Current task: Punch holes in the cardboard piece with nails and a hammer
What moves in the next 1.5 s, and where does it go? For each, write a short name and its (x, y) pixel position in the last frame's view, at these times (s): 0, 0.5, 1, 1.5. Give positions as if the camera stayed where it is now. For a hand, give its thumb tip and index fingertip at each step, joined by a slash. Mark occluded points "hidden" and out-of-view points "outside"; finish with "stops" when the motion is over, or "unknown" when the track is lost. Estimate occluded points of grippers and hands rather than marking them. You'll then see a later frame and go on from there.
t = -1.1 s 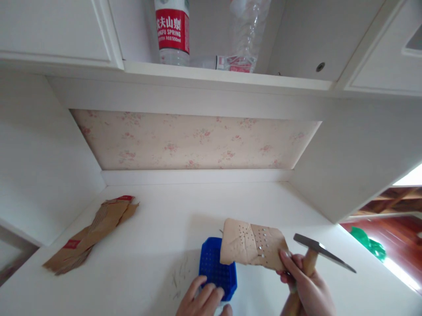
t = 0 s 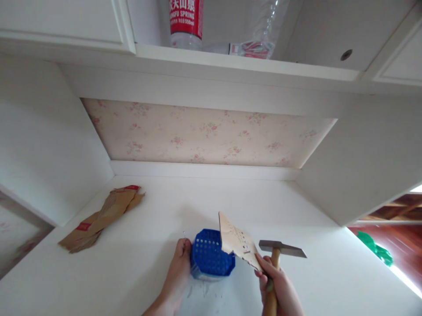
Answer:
hammer with wooden handle: (275, 263) (272, 257) (263, 254) (264, 251)
perforated cardboard piece: (237, 242) (224, 243) (214, 250) (215, 247)
blue plastic basket: (212, 258) (209, 265) (210, 273) (210, 273)
right hand: (256, 252)/(264, 259) (248, 250)/(260, 260) (242, 248)/(248, 261) (243, 244)/(249, 257)

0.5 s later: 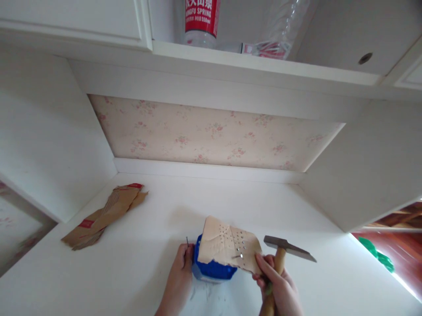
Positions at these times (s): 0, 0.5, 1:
hammer with wooden handle: (279, 262) (270, 258) (271, 255)
perforated cardboard piece: (229, 246) (219, 252) (220, 249)
blue plastic basket: (214, 267) (215, 275) (215, 275)
left hand: (197, 246)/(198, 251) (196, 257)/(196, 251) (194, 256)/(194, 247)
right hand: (255, 254)/(266, 264) (248, 252)/(254, 264) (250, 248)/(255, 261)

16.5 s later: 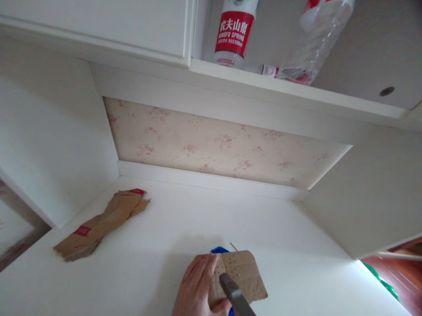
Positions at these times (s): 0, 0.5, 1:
left hand: (214, 292)/(217, 256) (218, 287)/(218, 263) (215, 282)/(221, 273)

